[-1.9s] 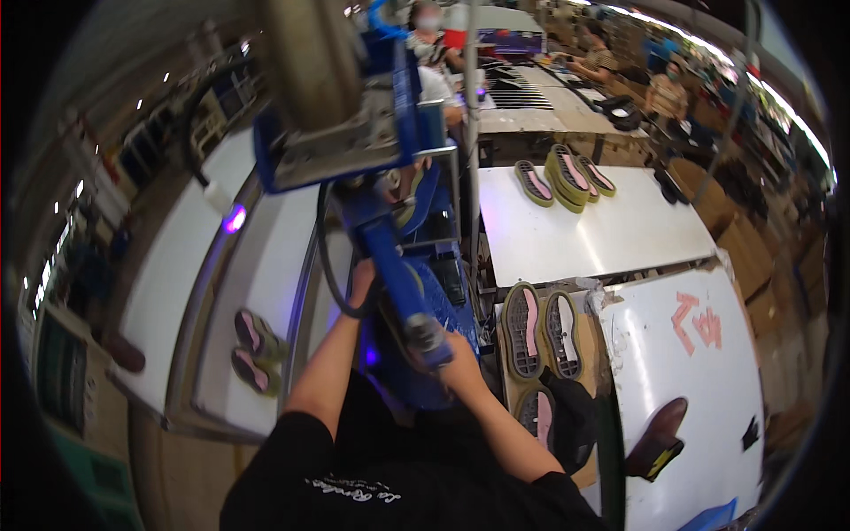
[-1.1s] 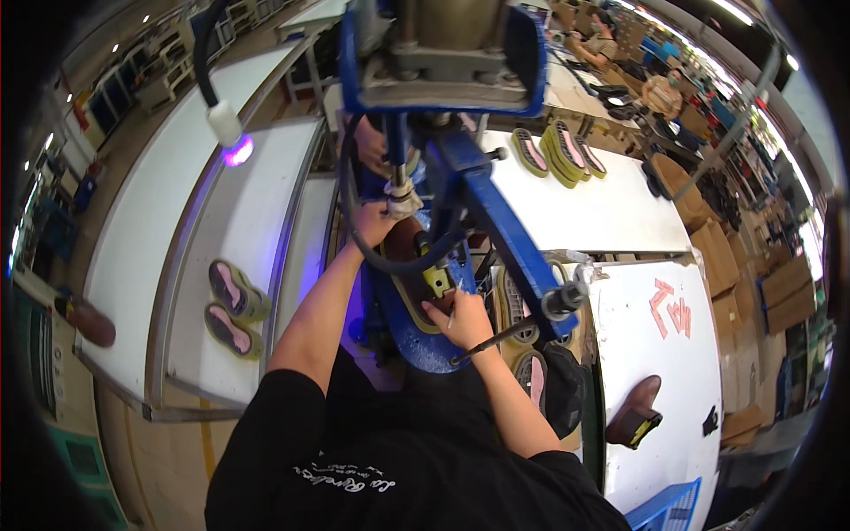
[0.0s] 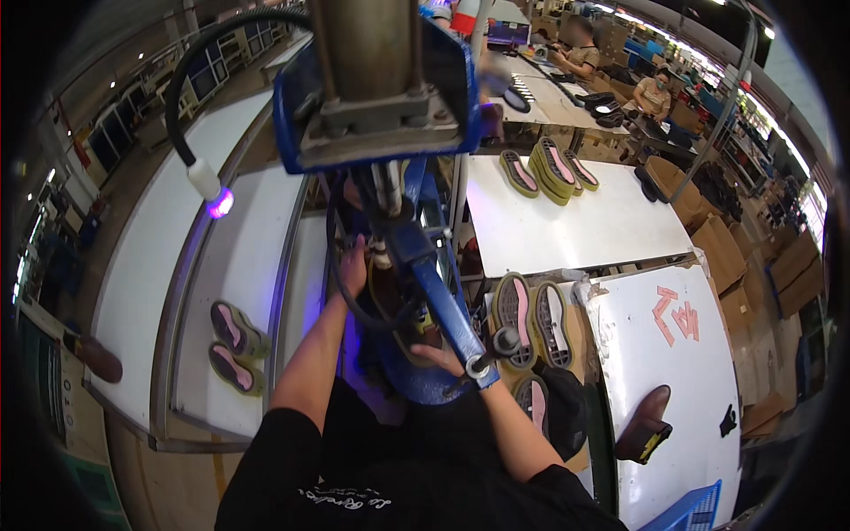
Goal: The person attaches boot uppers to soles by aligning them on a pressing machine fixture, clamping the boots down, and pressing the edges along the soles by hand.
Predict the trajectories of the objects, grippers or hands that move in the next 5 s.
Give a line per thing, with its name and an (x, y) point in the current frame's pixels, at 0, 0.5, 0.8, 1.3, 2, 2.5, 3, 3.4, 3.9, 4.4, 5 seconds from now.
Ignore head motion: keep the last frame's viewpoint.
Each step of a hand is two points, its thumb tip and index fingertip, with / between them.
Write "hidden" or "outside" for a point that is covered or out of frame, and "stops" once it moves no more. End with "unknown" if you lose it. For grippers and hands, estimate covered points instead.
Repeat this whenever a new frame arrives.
black shoe: hidden (531, 90) (516, 94) (516, 103) (549, 91) (667, 260) (702, 483) outside outside hidden hidden
blue rotating press fixture: (422, 369) (427, 340) (427, 340) (427, 340) (427, 340) (427, 340) (427, 340) (427, 340) (427, 340) (429, 357) (409, 371)
left hand: (364, 238)/(373, 246) (314, 218)/(312, 211) (300, 201)/(295, 195) (289, 229)/(281, 225) (309, 275)/(299, 273) (357, 308)/(347, 301) (391, 286)/(393, 269) (379, 278)/(402, 263) (382, 289)/(367, 263) (385, 291)/(378, 276) (366, 261)/(362, 246)
right hand: (426, 341)/(433, 317) (506, 169)/(513, 172) (517, 116)/(541, 113) (524, 109)/(533, 119) (548, 98)/(554, 107) (657, 307)/(652, 291) (667, 490)/(672, 476) outside/(654, 529) outside (561, 385)/(559, 365) (414, 361)/(430, 320)

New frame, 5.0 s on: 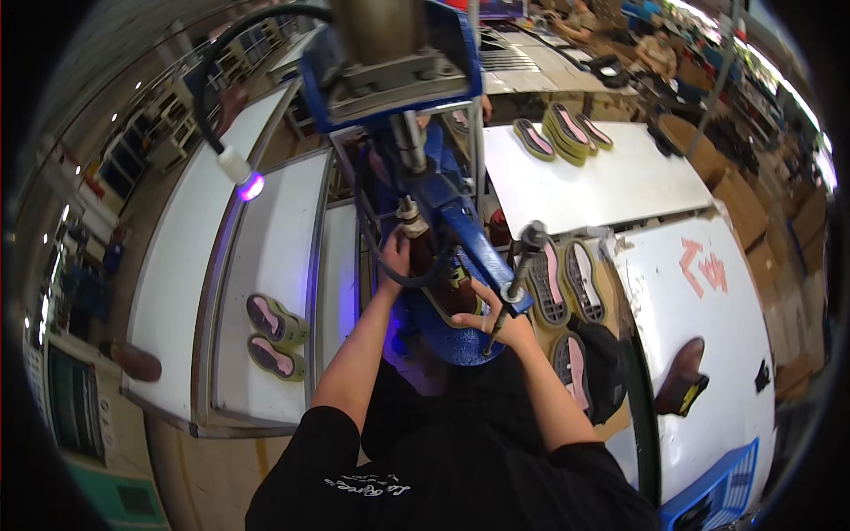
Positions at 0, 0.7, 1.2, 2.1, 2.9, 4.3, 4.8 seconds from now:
brown leather ankle boot: (441, 276) (437, 271) (424, 266) (418, 266) (412, 261) (448, 282) (450, 285)
blue rotating press fixture: (454, 332) (454, 325) (435, 305) (443, 295) (428, 296) (442, 309) (441, 307)
thin white marking pen: hidden hidden (527, 293) (510, 312) hidden hidden hidden
left hand: (407, 232)/(402, 219) (408, 223)/(414, 219) (388, 207)/(399, 206) (362, 251)/(373, 255) (350, 263)/(355, 269) (499, 338)/(516, 338) (409, 308)/(417, 325)
right hand: (459, 318)/(472, 280) (471, 289)/(468, 276) (559, 306)/(533, 291) (518, 332)/(514, 316) (499, 286)/(499, 286) (494, 298)/(495, 296) (519, 334)/(508, 319)

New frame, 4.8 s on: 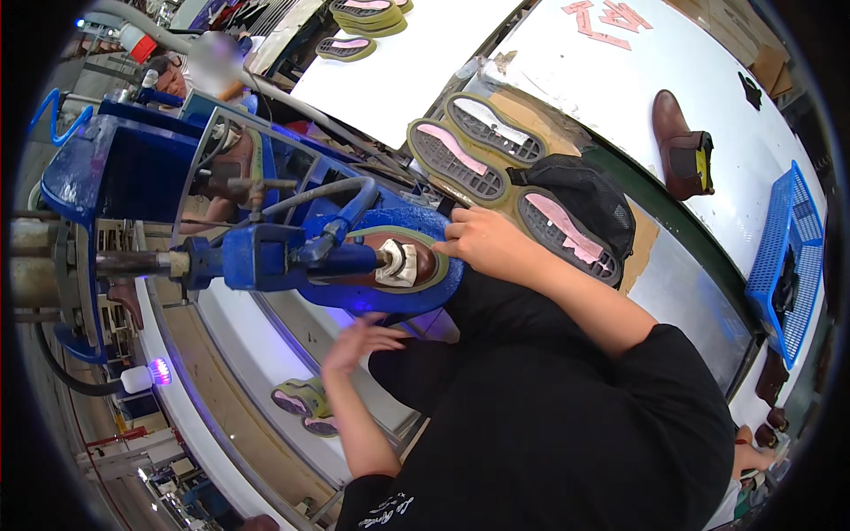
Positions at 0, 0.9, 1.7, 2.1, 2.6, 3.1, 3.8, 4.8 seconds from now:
brown leather ankle boot: (372, 259) (350, 244) (338, 268) stops
left hand: (360, 314)/(385, 312) (307, 316)/(324, 311) (443, 316)/(459, 297) (444, 316)/(459, 298) (440, 320)/(461, 304) (431, 339)/(452, 335) stops
right hand: (463, 252)/(440, 248) (444, 214)/(430, 204) (374, 228)/(352, 229) (385, 243)/(364, 247) (402, 256)/(377, 255) (361, 230)/(361, 228) (374, 240)/(352, 237) (411, 304)/(395, 286)

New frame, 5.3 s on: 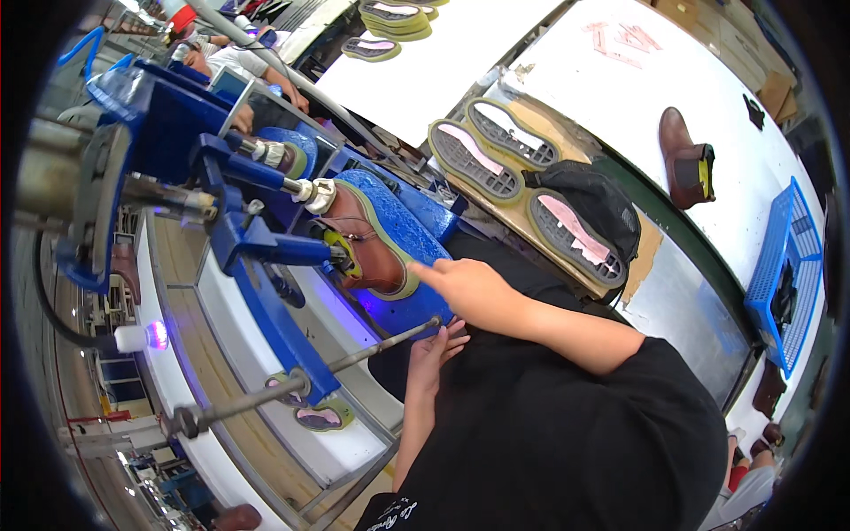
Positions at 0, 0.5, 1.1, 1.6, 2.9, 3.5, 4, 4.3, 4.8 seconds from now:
brown leather ankle boot: (359, 242) (361, 244) (347, 255) (298, 316) (279, 349) (225, 483) (224, 498) stops
blue rotating press fixture: (398, 252) (405, 282) (356, 353) (356, 353) (356, 353) (356, 353) (356, 353) (356, 353) (407, 266)
left hand: (442, 327)/(457, 326) (440, 326)/(461, 325) (321, 297)/(331, 280) (314, 331)/(291, 320) (271, 369)/(270, 342) (280, 504)/(283, 507) (292, 515)/(292, 513) (281, 508)/(273, 501) (395, 312)/(351, 293)
right hand: (440, 293)/(416, 270) (430, 245)/(417, 241) (364, 254)/(362, 235) (391, 271)/(372, 250) (359, 409)/(305, 362) (236, 496)/(210, 472) (285, 519)/(270, 515) (377, 480)/(347, 467) (703, 197)/(716, 197)

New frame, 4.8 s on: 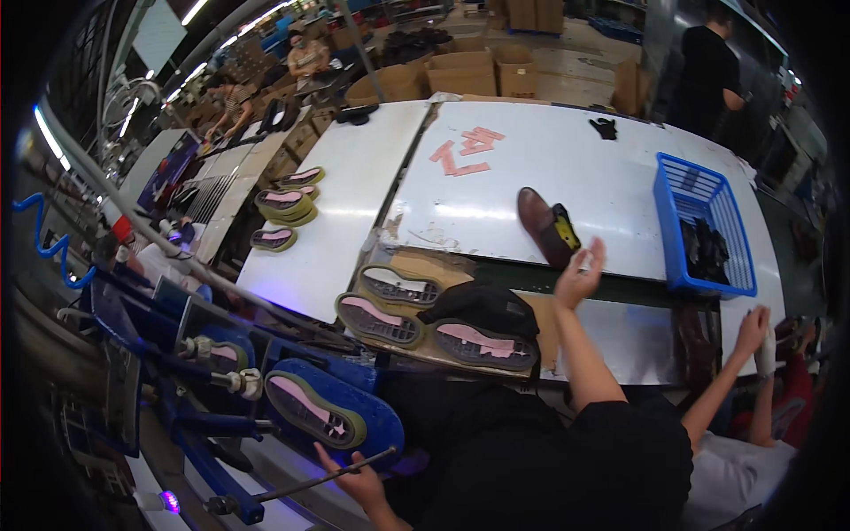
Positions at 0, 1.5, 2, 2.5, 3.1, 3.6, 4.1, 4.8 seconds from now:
brown leather ankle boot: (549, 227) (318, 388) (323, 382) (322, 385) (318, 403) (311, 405) (319, 408) (323, 405)
blue rotating press fixture: (348, 414) (364, 432) (366, 435) (366, 435) (365, 432) (360, 437) (369, 437) (375, 432)
left hand: (356, 451)/(317, 446) (378, 414)/(327, 430) (377, 414)/(328, 428) (379, 414)/(330, 430) (278, 396)/(267, 391) (266, 394)/(263, 390) (268, 392)/(272, 394) (257, 388)/(270, 394)
right hand: (577, 249)/(591, 239) (323, 415)/(323, 405) (328, 415)/(327, 406) (331, 420)/(325, 406) (347, 430)/(313, 395) (350, 423)/(323, 390) (355, 427)/(328, 394) (359, 424)/(336, 397)

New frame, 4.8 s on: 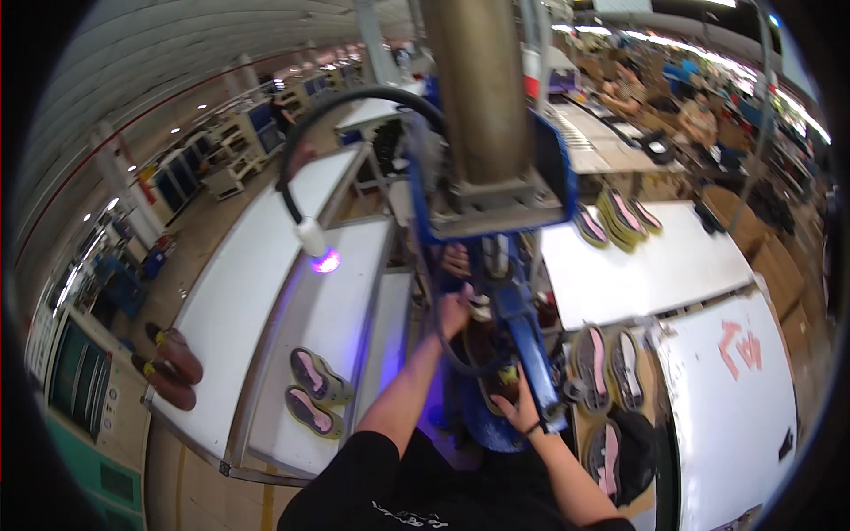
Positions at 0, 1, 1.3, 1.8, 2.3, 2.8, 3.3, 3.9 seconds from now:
brown leather ankle boot: (493, 358) (454, 354) (451, 351) (458, 351) (469, 346) (474, 352) (479, 364) (499, 367)
blue rotating press fixture: (498, 418) (482, 379) (475, 379) (477, 378) (490, 377) (493, 379) (504, 389) (509, 366)
left hand: (467, 288)/(463, 300) (391, 338)/(397, 349) (388, 335)/(391, 347) (394, 335)/(396, 342) (401, 341)/(403, 351) (419, 414)/(424, 431) (489, 445)/(500, 452) (492, 446)/(504, 461)
right hand: (496, 400)/(511, 368) (562, 408)/(559, 395) (546, 390)/(544, 375) (543, 382)/(542, 377) (540, 374)/(539, 372) (528, 353)/(531, 362) (528, 382)/(522, 378) (539, 421)/(533, 411)

